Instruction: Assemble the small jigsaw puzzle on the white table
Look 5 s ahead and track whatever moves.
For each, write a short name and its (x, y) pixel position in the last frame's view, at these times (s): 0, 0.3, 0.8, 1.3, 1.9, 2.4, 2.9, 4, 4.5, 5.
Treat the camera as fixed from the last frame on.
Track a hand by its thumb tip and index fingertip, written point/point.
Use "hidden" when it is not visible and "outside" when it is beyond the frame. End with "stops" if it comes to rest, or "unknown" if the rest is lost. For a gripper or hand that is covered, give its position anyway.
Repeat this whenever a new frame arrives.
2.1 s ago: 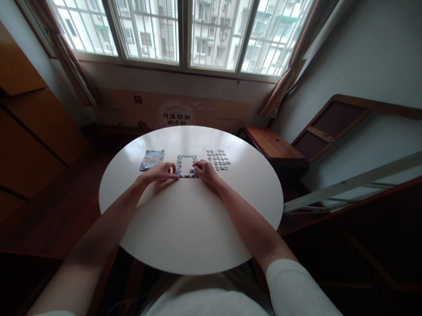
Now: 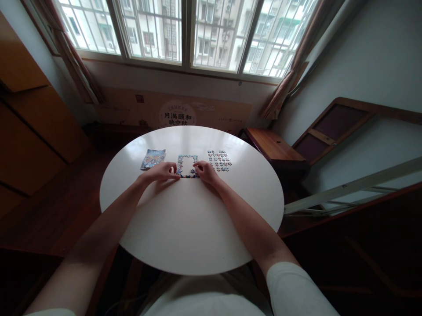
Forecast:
small blue jigsaw piece: (223, 169) (223, 169) (223, 169) (223, 169) (223, 169) (223, 169) (223, 169) (223, 170) (222, 170) (198, 166)
right hand: (196, 168)/(192, 168) (200, 164)/(195, 162) (222, 170)/(222, 168) (223, 171)/(223, 170) (224, 172)/(223, 170) (225, 173)/(223, 170) (223, 173)/(223, 171) (223, 173)/(223, 170) (222, 174)/(223, 170) (196, 169)/(198, 166)

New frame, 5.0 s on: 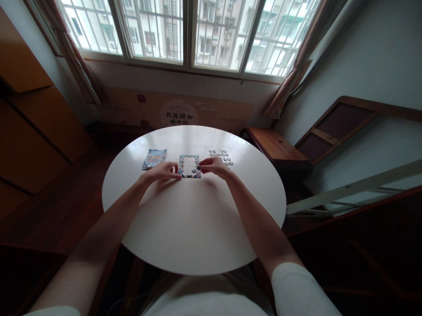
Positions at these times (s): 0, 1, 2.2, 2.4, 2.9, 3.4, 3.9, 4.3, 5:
small blue jigsaw piece: (200, 166) (197, 166) (185, 168) stops
right hand: (198, 168)/(199, 166) (197, 169)/(197, 167) (187, 170)/(182, 169) (186, 169)/(182, 168) (186, 169)/(184, 169) stops

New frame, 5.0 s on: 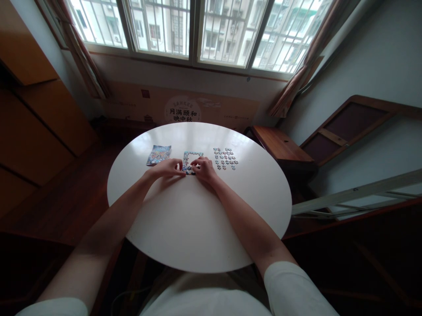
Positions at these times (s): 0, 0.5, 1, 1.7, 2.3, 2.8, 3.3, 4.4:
right hand: (193, 166)/(190, 166) (193, 166)/(190, 167) (193, 166)/(190, 167) (194, 166)/(190, 165) (199, 155)/(195, 155) (212, 162)/(208, 162) (210, 173)/(206, 173) (209, 174)/(206, 174)

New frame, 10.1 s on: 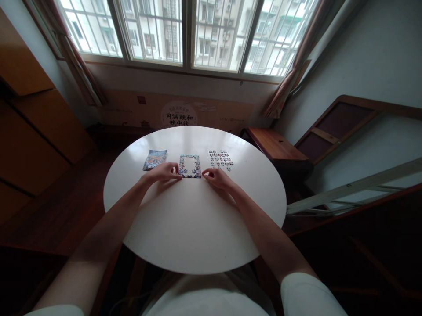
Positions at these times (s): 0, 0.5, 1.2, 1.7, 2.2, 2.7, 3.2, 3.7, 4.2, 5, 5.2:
small blue-green jigsaw piece: (210, 152) (210, 152) (210, 152) (210, 152) (210, 152) (210, 152) (207, 151) (205, 154) (203, 163) (206, 169) (205, 169)
right hand: (205, 176)/(202, 176) (205, 176)/(202, 176) (205, 176)/(202, 176) (205, 176)/(202, 176) (204, 170)/(201, 169) (210, 155)/(209, 153) (205, 156)/(206, 155) (203, 158)/(204, 156) (206, 166)/(202, 162) (206, 171)/(208, 169) (208, 171)/(208, 170)

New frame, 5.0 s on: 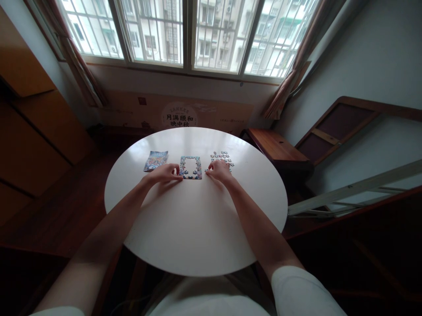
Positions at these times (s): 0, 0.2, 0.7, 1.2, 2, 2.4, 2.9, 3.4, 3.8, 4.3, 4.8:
small blue-green jigsaw piece: (206, 170) (206, 170) (206, 170) (201, 166) (190, 173) stops
right hand: (207, 172)/(209, 171) (208, 172)/(209, 171) (209, 172)/(208, 171) (203, 171)/(200, 170) (190, 173)/(187, 173) (191, 173)/(187, 173) (193, 172)/(189, 171) (194, 174)/(190, 174) (195, 174)/(189, 176) (199, 170)/(192, 169) (200, 169)/(194, 169)

